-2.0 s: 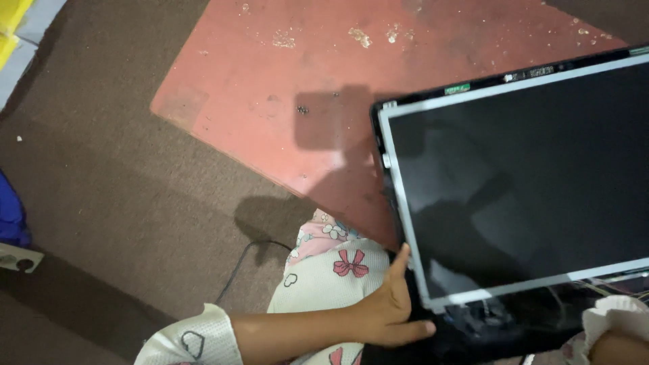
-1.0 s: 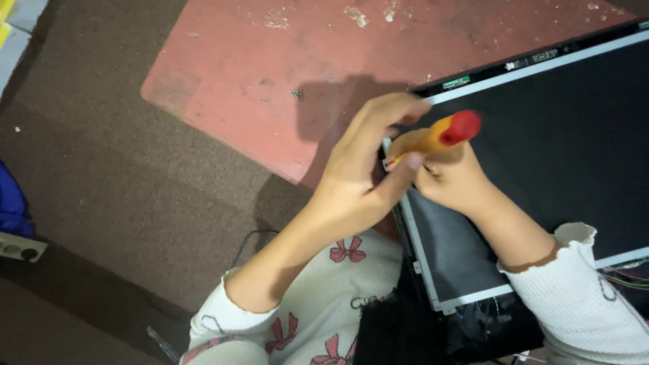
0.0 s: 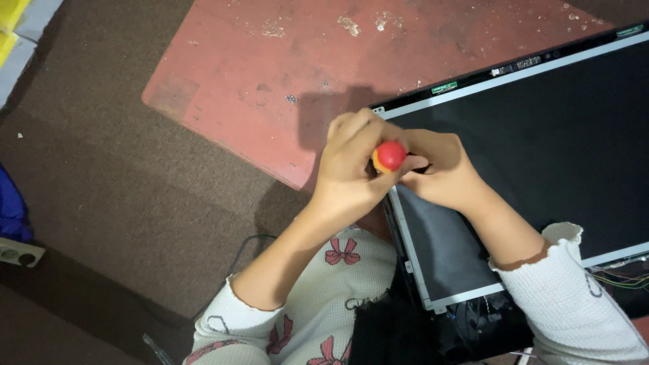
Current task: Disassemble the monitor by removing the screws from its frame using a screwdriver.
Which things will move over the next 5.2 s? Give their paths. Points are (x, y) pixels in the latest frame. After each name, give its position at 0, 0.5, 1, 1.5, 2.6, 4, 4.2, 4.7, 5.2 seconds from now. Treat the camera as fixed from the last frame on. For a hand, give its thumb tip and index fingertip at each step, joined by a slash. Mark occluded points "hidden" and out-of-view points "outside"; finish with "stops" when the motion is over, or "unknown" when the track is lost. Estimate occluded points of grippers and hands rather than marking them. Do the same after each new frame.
yellow screwdriver with red cap: (387, 158) (405, 152) (402, 158) (404, 140) (396, 151) (385, 163) (394, 172) (406, 164) (456, 84)
left hand: (421, 164)/(403, 148) (420, 175)/(407, 145) (412, 169)/(400, 142) (394, 160)/(390, 141) (396, 170)/(391, 156) (394, 167)/(384, 155) (400, 175)/(392, 158) (401, 172)/(390, 160) (358, 143)/(368, 145)
right hand: (399, 168)/(397, 165) (391, 160)/(389, 164) (383, 174)/(387, 161) (380, 172)/(383, 165) (387, 161)/(391, 166) (377, 168)/(381, 165) (381, 165)/(382, 172) (384, 170)/(384, 161) (395, 146)/(396, 144)

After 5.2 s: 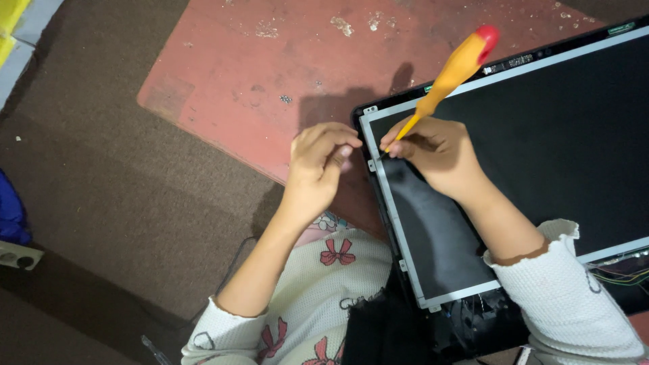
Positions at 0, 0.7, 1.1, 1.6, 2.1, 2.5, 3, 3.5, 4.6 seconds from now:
yellow screwdriver with red cap: (446, 83) (466, 78) (468, 74) (450, 71) (447, 70) (445, 69) (442, 71) (442, 69) (409, 53)
left hand: (350, 143)/(360, 145) (399, 143)/(395, 139) (313, 112)/(304, 108) (289, 77)/(292, 81) (296, 77)/(300, 70) (298, 66)/(297, 72) (295, 68)/(299, 76) (288, 72)/(299, 70) (375, 34)/outside
right hand: (388, 145)/(388, 144) (420, 124)/(416, 120) (415, 130)/(410, 124) (412, 134)/(405, 130) (413, 135)/(408, 129) (411, 131)/(405, 133) (410, 132)/(406, 131) (410, 131)/(404, 131) (395, 100)/(384, 105)

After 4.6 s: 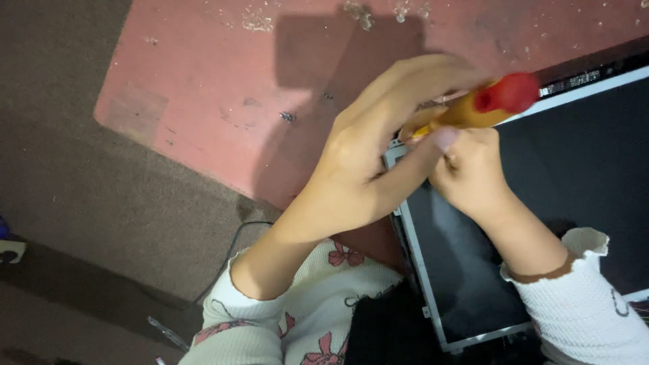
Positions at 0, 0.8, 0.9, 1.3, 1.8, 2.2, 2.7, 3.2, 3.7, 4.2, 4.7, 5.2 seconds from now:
yellow screwdriver with red cap: (473, 109) (456, 143) (461, 131) (439, 141) (433, 145) (450, 135) (452, 135) (462, 133) (441, 150) (463, 132) (460, 138) (548, 77)
left hand: (445, 119)/(469, 77) (505, 180)/(472, 101) (491, 182)/(479, 100) (463, 172)/(452, 143) (433, 158)/(427, 149) (434, 160)/(444, 147) (436, 168)/(440, 147) (439, 166)/(444, 142) (434, 171)/(435, 152) (445, 171)/(441, 151) (432, 174)/(427, 146) (423, 173)/(416, 145)
right hand: (432, 139)/(417, 142) (419, 148)/(416, 144) (426, 145)/(413, 145) (427, 164)/(423, 149) (422, 160)/(418, 149) (435, 148)/(434, 160) (426, 148)/(423, 148) (426, 149)/(424, 149) (419, 151)/(424, 153) (424, 151)/(425, 151) (417, 156)/(422, 152) (444, 125)/(441, 122)

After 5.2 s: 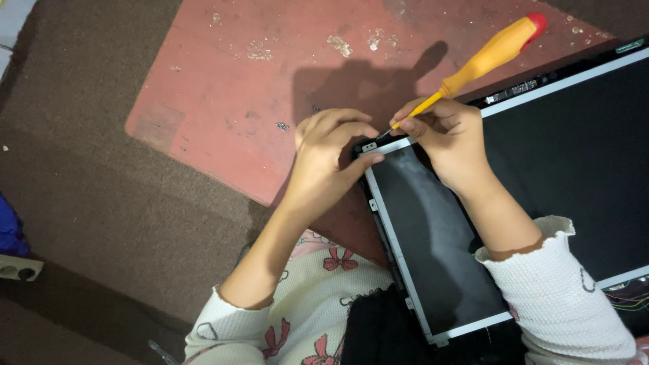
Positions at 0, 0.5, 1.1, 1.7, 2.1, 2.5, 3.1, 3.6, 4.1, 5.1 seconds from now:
yellow screwdriver with red cap: (469, 73) (471, 80) (465, 83) (465, 82) (499, 79) outside outside (642, 134) (579, 34) (524, 27)
black monitor with exposed silver frame: (527, 211) (527, 211) (527, 211) (527, 211) (527, 211) (559, 228) (551, 242) (556, 258) (554, 224) (554, 224)
left hand: (384, 156)/(375, 132) (325, 119)/(327, 116) (293, 97)/(301, 88) (288, 96)/(299, 82) (399, 94)/(402, 73) (443, 202)/(470, 145) (474, 357)/(473, 294) outside/(493, 364) (584, 54)/outside (538, 25)/outside
right hand: (397, 116)/(396, 114) (395, 123)/(396, 116) (398, 125)/(398, 126) (396, 127)/(395, 124) (413, 104)/(417, 103) outside (580, 116)/(573, 120) (549, 154)/(549, 154) (486, 78)/(488, 84) (486, 83)/(479, 90)

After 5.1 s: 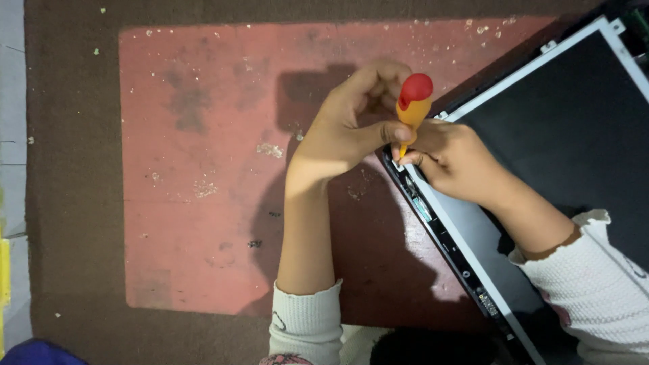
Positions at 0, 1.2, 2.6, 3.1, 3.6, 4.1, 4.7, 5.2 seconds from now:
yellow screwdriver with red cap: (412, 109) (447, 138) (445, 152) (430, 137) (433, 141) (432, 136) (442, 134) (434, 134)
left hand: (415, 133)/(418, 84) (422, 156)/(460, 122) (454, 173)/(441, 148) (418, 158)/(455, 89) (445, 177)/(450, 124) (424, 172)/(443, 115) (423, 165)/(429, 137) (420, 165)/(435, 129)
right hand: (409, 152)/(407, 160) (414, 155)/(401, 160) (423, 169)/(413, 174) (408, 161)/(403, 154) (406, 172)/(401, 166) (410, 161)/(400, 160) (412, 161)/(410, 164) (412, 161)/(404, 169)

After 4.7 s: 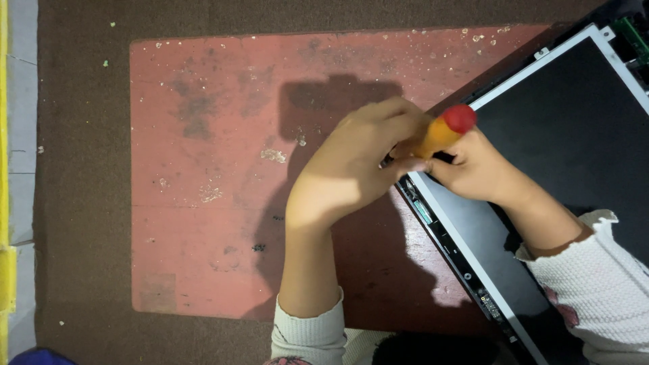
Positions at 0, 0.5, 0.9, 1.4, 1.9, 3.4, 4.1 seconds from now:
yellow screwdriver with red cap: (442, 133) (435, 133) (433, 142) (429, 145) (446, 138) (442, 133) (521, 69)
left hand: (424, 163)/(430, 135) (421, 162)/(435, 127) (430, 173)/(426, 140) (434, 178)/(430, 129) (437, 168)/(438, 127) (416, 156)/(429, 134) (430, 165)/(420, 142)
right hand: (413, 161)/(411, 163) (413, 160)/(406, 168) (408, 168)/(403, 165) (405, 167)/(405, 166) (410, 171)/(405, 166) (411, 163)/(400, 159) (456, 120)/(454, 118)

